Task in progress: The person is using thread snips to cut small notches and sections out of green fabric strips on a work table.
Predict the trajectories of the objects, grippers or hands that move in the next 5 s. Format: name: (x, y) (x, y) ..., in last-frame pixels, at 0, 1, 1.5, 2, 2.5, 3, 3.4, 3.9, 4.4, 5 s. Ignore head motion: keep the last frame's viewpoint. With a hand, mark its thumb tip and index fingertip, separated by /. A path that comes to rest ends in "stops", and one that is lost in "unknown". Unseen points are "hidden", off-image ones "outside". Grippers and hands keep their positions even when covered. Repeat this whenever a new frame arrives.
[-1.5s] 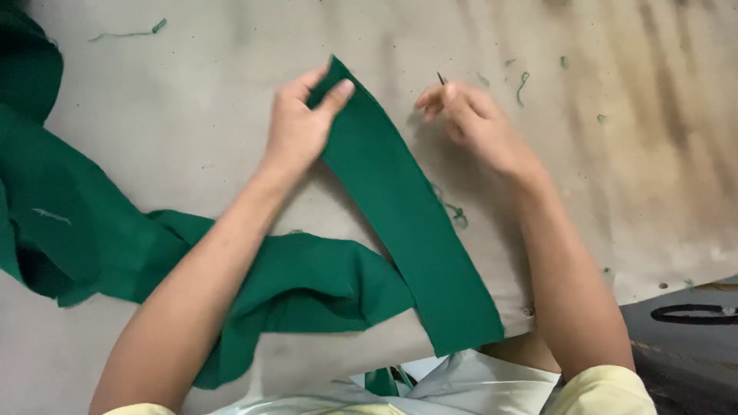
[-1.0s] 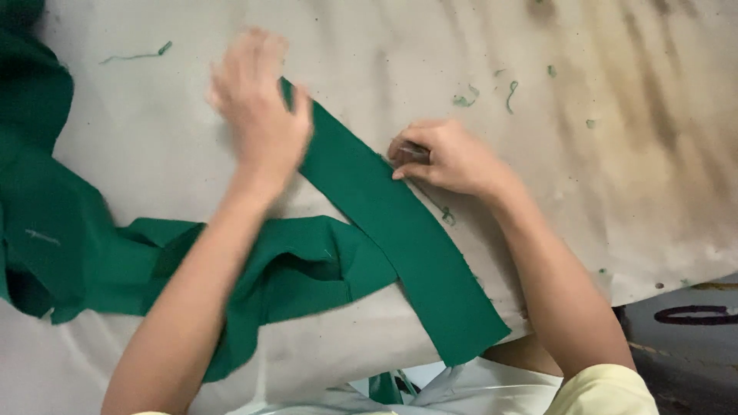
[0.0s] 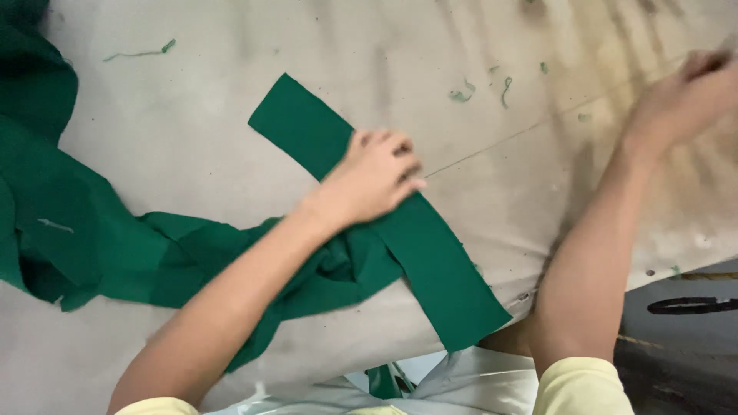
short green fabric strip: (398, 213) (383, 202) (326, 161) (332, 169) (334, 171) (314, 145) (318, 149) (321, 147) (316, 148) (482, 173)
yellow-handled thread snips: (713, 60) (712, 66) (680, 71) (398, 135) (547, 62) (546, 68) (448, 149) (432, 156) (450, 141) (582, 113)
long green thread: (530, 129) (557, 101) (568, 112) (554, 116) (498, 102) (606, 106) stops
left hand: (424, 184)/(416, 172) (382, 184)/(375, 161) (315, 128)/(323, 99) (359, 113)/(369, 110) (362, 120)/(371, 126) (410, 150)/(410, 146) (411, 150)/(406, 155) (410, 146)/(406, 151) (400, 112)/(398, 123) (351, 241)/(323, 229)
right hand: (703, 68)/(699, 69) (707, 49)/(679, 56) (681, 56)/(673, 73) (387, 144)/(385, 132) (541, 68)/(538, 64) (513, 78)/(535, 59) (448, 156)/(449, 167) (434, 160)/(441, 175) (428, 167)/(440, 160) (570, 154)/(553, 143)

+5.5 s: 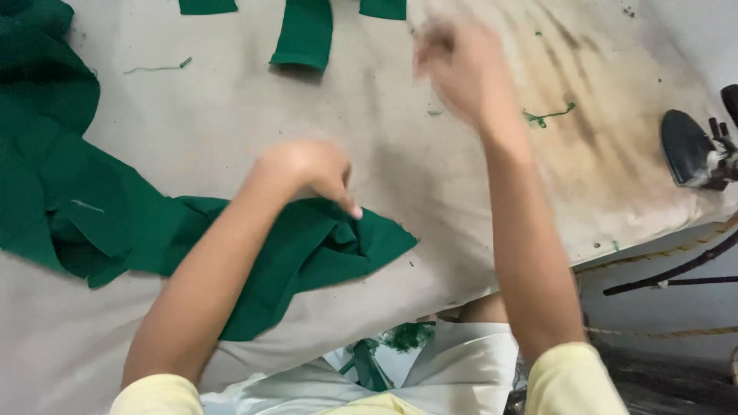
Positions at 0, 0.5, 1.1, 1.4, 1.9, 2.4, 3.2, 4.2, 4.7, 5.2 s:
large green fabric piece: (294, 251) (279, 249) (272, 227) (291, 219) (344, 236) (345, 218) (328, 195) (333, 190) (326, 191) (325, 189)
yellow-handled thread snips: (438, 44) (478, 224) (589, 313) (507, 369) (521, 344) (524, 170) stops
left hand: (355, 216)/(334, 194) (352, 241)/(359, 204) (217, 214)/(201, 223) (262, 83)/(278, 66) (439, 152)/(428, 114) (408, 106)/(399, 102) (320, 40)/(319, 44) (312, 42)/(305, 39) (301, 36)/(295, 33) (293, 32)/(296, 29)
right hand: (415, 54)/(412, 49) (432, 201)/(435, 214) (493, 255)/(515, 272) (453, 326)/(467, 326) (485, 330)/(503, 310) (458, 119)/(467, 100) (395, 120)/(423, 130) (424, 115)/(430, 126) (485, 83)/(486, 88) (422, 126)/(448, 131)

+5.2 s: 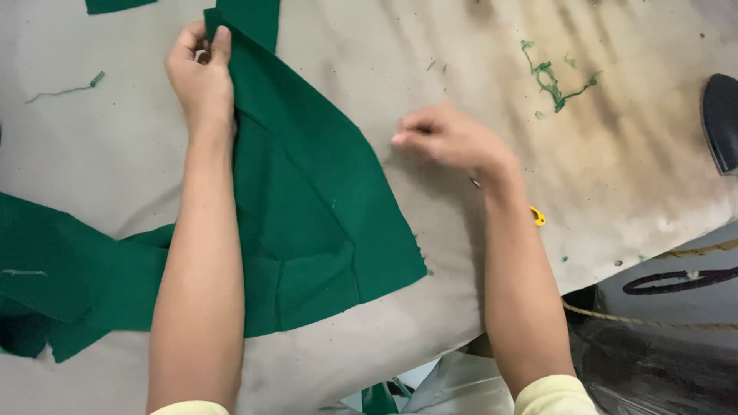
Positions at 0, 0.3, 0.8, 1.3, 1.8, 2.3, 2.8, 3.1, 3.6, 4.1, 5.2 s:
large green fabric piece: (294, 213) (295, 213) (291, 213) (308, 226) (302, 224) (295, 218) (288, 213) stops
left hand: (223, 30)/(226, 26) (216, 29)/(219, 25) (197, 25)/(205, 38) (394, 167)/(391, 143) (368, 179)/(374, 164) (345, 159)/(341, 150) (324, 138)/(310, 131) stops
right hand: (396, 139)/(429, 144) (415, 124)/(409, 108) (410, 138)/(428, 148) (430, 94)/(424, 97) (377, 155)/(369, 157) (404, 130)/(399, 94) (373, 171)/(369, 181) (428, 109)/(425, 124) (536, 73)/(575, 46) (383, 163)/(389, 169) (718, 84)/(663, 101)

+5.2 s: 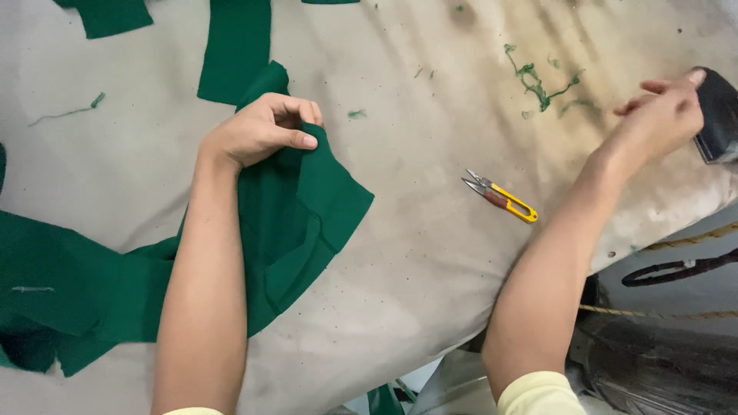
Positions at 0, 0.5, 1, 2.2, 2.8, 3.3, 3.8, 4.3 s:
large green fabric piece: (283, 219) (283, 218) (284, 221) (242, 213) (230, 234) (266, 256) (273, 249) (276, 241)
yellow-handled thread snips: (502, 197) (502, 197) (502, 197) (521, 244) outside outside outside outside
left hand: (316, 144)/(302, 136) (319, 145)/(301, 139) (322, 146)/(313, 141) (355, 204)/(357, 185) (356, 228)/(371, 196) (436, 321)/(440, 309) (425, 336)/(436, 329) (434, 340)/(442, 328)
right hand: (691, 78)/(641, 96) (652, 76)/(607, 90) (476, 71)/(481, 65) (498, 222)/(510, 216) (485, 366)/(490, 350) (450, 389)/(415, 381) (399, 384)/(370, 383) (400, 370)/(375, 376)

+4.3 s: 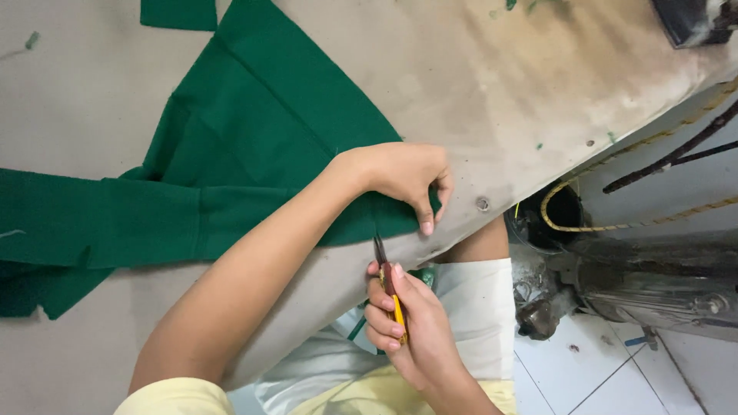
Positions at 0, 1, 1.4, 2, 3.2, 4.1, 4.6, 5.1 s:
large green fabric piece: (254, 156) (248, 157) (241, 153) (237, 146) (237, 148) (230, 150) stops
yellow-handled thread snips: (390, 288) (389, 285) (391, 291) (380, 274) (383, 274) (377, 259) stops
left hand: (426, 236)/(432, 222) (434, 231)/(432, 215) (436, 226)/(428, 209) (434, 222)/(427, 205) stops
right hand: (396, 265)/(372, 275) (399, 263)/(372, 274) (400, 274)/(375, 284) (391, 260)/(365, 271) (393, 258)/(365, 271) (390, 242)/(363, 255) (390, 241)/(363, 252) (390, 245)/(367, 258)

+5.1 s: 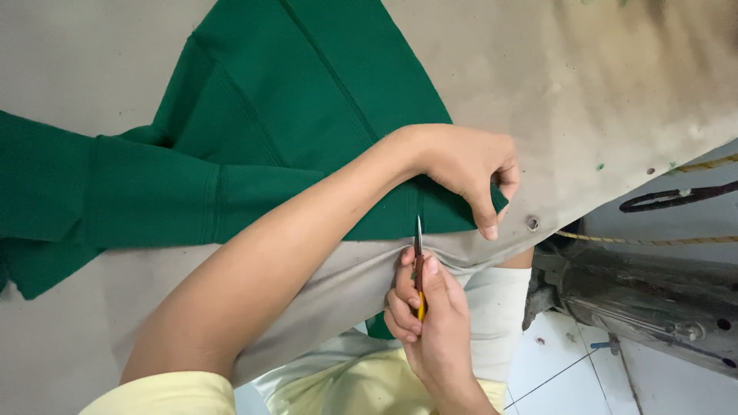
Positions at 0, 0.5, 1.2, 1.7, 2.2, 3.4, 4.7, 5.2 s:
large green fabric piece: (274, 133) (341, 176) (297, 166) (323, 174) (330, 155) (312, 174) (323, 170) (328, 171)
yellow-handled thread snips: (419, 272) (526, 323) (400, 25) (451, 1) (426, 6) (359, 107) (402, 41) (434, 33)
left hand: (489, 237)/(482, 215) (517, 41)/(500, 26) (307, 20)/(303, 11) (343, 12)/(325, 43) (309, 3)/outside (279, 32)/(295, 28) (346, 62)/(347, 44) (367, 29)/(365, 54)
right hand: (433, 257)/(403, 265) (505, 310)/(497, 325) (376, 10)/(386, 2) outside (405, 2)/(417, 13) (349, 61)/(344, 94) (355, 58)/(378, 3) (406, 28)/(397, 23)

